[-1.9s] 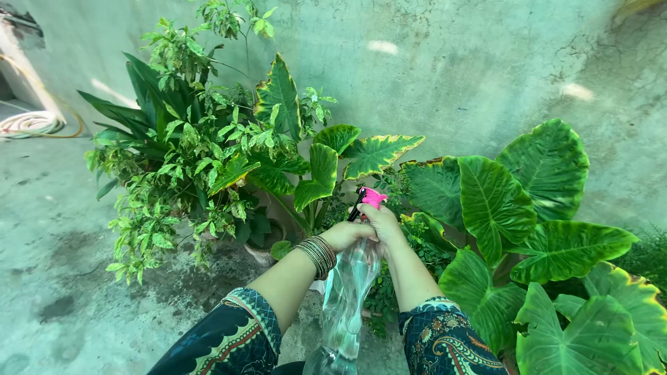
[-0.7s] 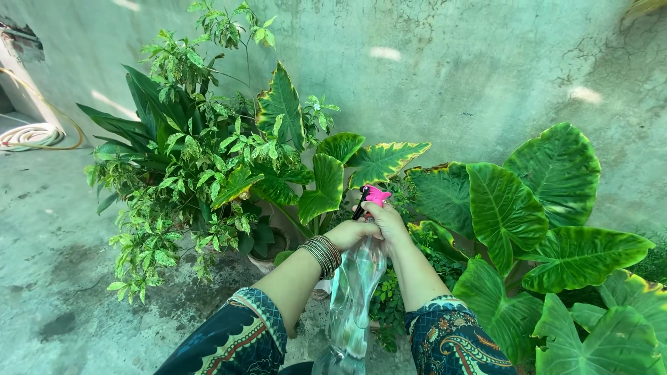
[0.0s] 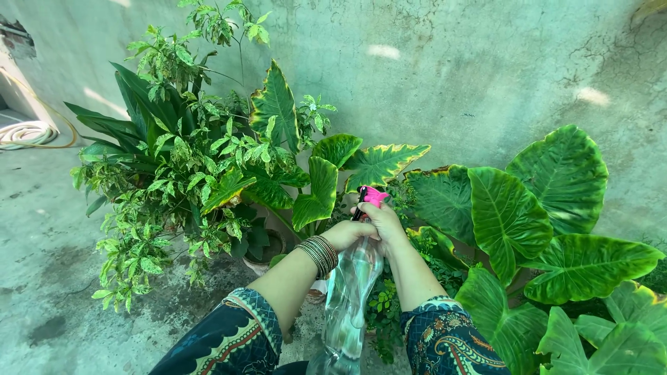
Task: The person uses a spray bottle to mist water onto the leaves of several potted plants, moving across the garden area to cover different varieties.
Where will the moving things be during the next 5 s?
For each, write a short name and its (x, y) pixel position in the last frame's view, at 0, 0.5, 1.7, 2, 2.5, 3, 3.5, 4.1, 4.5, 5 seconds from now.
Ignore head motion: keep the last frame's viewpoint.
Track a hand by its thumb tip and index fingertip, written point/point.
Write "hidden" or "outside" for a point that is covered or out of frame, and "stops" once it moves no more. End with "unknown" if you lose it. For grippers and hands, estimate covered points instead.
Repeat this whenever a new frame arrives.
clear spray bottle with pink nozzle: (352, 282) (363, 256) (365, 255) (369, 254) (378, 247) (380, 247) (385, 244) stops
left hand: (375, 233)/(378, 238) (374, 208)/(377, 215) (368, 209)/(368, 211) (373, 209)/(374, 214) (385, 203)/(387, 207) (393, 202)/(394, 206) (401, 201)/(402, 203) stops
right hand: (362, 203)/(358, 203) (358, 186)/(352, 187) (351, 186)/(344, 188) (357, 187)/(349, 188) (368, 178)/(363, 183) (370, 175)/(366, 181) (379, 176)/(375, 179) (384, 177)/(380, 181) stops

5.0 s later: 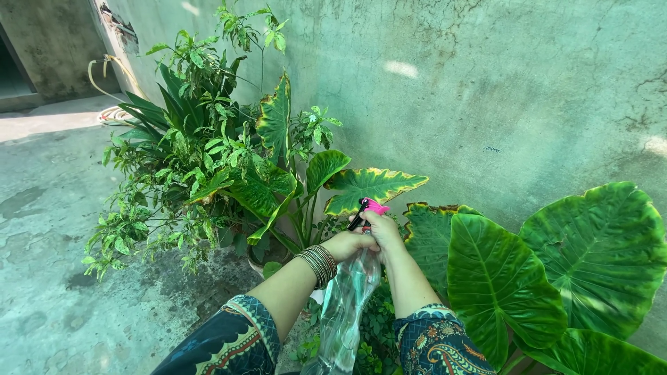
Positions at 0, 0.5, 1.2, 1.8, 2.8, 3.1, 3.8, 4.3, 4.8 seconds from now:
clear spray bottle with pink nozzle: (350, 290) (350, 291) (357, 295) (345, 297) (310, 305) (304, 313) (297, 333) (310, 345) (332, 362)
left hand: (374, 246)/(377, 249) (375, 248)/(379, 252) (383, 251)/(385, 254) (369, 250)/(373, 253) (328, 253)/(331, 257) (323, 261)/(328, 261) (320, 280)/(323, 279) (335, 293)/(339, 296) (364, 312)/(368, 312)
right hand: (363, 214)/(356, 216) (365, 215)/(361, 216) (372, 219)/(364, 223) (355, 219)/(348, 223) (311, 224)/(304, 230) (307, 230)/(300, 236) (304, 245)/(298, 249) (325, 253)/(321, 256) (353, 270)/(347, 273)

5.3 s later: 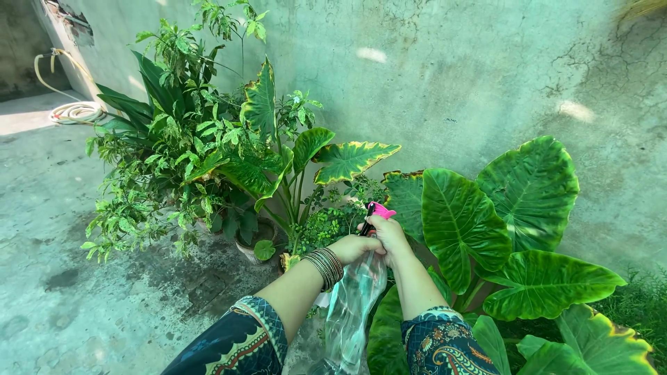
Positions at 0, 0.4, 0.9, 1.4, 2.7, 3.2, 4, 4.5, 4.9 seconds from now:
clear spray bottle with pink nozzle: (355, 293) (368, 277) (372, 260) (375, 254) (391, 247) (394, 240) (395, 241) (395, 245) (394, 246)
left hand: (381, 249)/(383, 254) (391, 235)/(393, 235) (392, 221)/(394, 225) (397, 214)/(399, 218) (417, 212)/(420, 216) (420, 204)/(422, 210) (421, 206)/(423, 213) (421, 212)/(423, 216) (419, 212)/(421, 217)
right hand: (370, 217)/(365, 220) (378, 205)/(374, 210) (379, 194)/(374, 197) (385, 188)/(384, 191) (409, 186)/(406, 187) (412, 179)/(407, 182) (413, 182)/(409, 184) (412, 186)/(412, 187) (411, 186)/(407, 189)

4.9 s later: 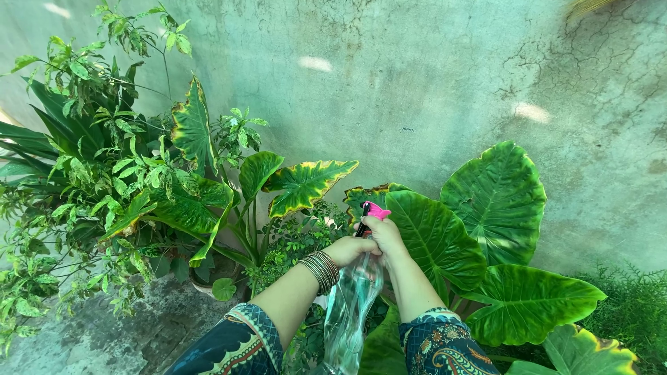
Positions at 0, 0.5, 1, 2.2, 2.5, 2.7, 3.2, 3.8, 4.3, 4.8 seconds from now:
clear spray bottle with pink nozzle: (353, 293) (345, 296) (343, 298) (321, 308) (320, 312) (321, 313) (325, 315) (335, 316) (336, 314) (331, 312)
left hand: (376, 249)/(380, 253) (368, 251)/(371, 254) (365, 252)/(369, 255) (337, 257)/(341, 261) (335, 261)/(339, 262) (337, 262)/(341, 263) (340, 265)/(344, 269) (350, 266)/(354, 269) (351, 264)/(354, 265) (347, 262)/(350, 264)
right hand: (364, 217)/(361, 220) (355, 221)/(353, 223) (351, 222)/(350, 224) (321, 228)/(316, 229) (316, 232)/(312, 234) (318, 233)/(318, 236) (322, 236)/(318, 240) (333, 236)/(329, 238) (332, 235)/(330, 235) (329, 233)/(325, 235)

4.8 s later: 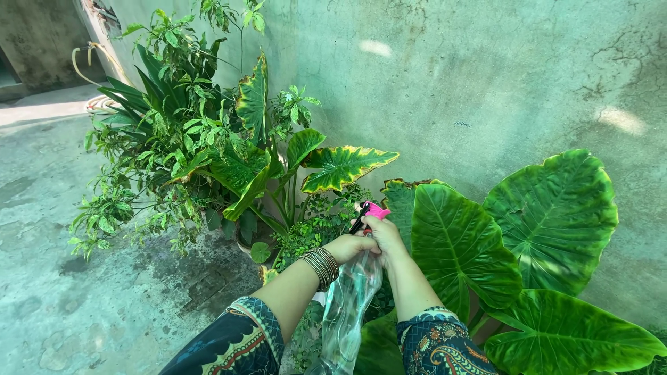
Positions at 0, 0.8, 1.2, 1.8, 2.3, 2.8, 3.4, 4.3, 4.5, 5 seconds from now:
clear spray bottle with pink nozzle: (352, 292) (368, 305) (364, 325) (364, 364) (356, 362) (354, 353) (355, 353) (364, 362) (361, 364) outside
left hand: (376, 248)/(380, 250) (402, 266)/(406, 266) (404, 288)/(406, 293) (414, 331)/(415, 335) (406, 328)/(408, 331) (401, 317)/(403, 322) (404, 318)/(407, 321) (413, 327)/(414, 334) (412, 329)/(413, 334) (405, 346)/(406, 349)
right hand: (365, 217)/(360, 217) (397, 231)/(391, 233) (402, 253)/(393, 254) (419, 286)/(413, 284) (409, 281)/(403, 278) (406, 271)/(398, 273) (406, 270)/(398, 272) (419, 280)/(414, 279) (414, 281)/(405, 281) (413, 294)/(408, 293)

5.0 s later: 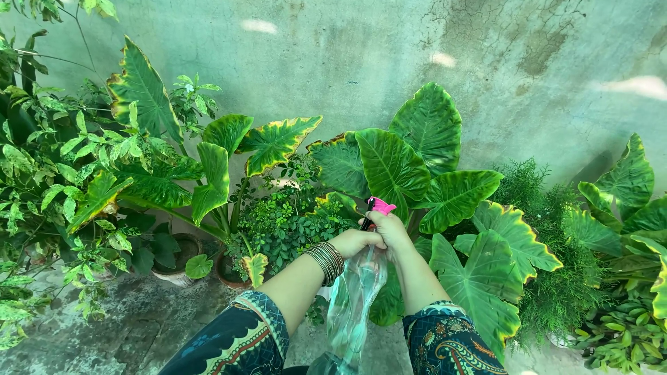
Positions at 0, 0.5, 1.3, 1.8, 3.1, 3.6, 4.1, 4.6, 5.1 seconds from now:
clear spray bottle with pink nozzle: (356, 289) (351, 297) (372, 339) (385, 358) (404, 353) (396, 356) (374, 357) (358, 360) (354, 367)
left hand: (382, 244)/(382, 248) (376, 250)/(377, 254) (397, 288)/(397, 283) (412, 305)/(412, 302) (434, 305)/(433, 310) (426, 306)/(428, 308) (398, 303)/(400, 304) (377, 301)/(380, 303) (374, 311)/(377, 311)
right hand: (370, 212)/(365, 215) (361, 219)/(356, 220) (378, 254)/(373, 257) (392, 268)/(384, 270) (419, 266)/(411, 271) (410, 269)/(401, 267) (379, 263)/(374, 266) (352, 263)/(348, 264) (351, 267)/(346, 271)

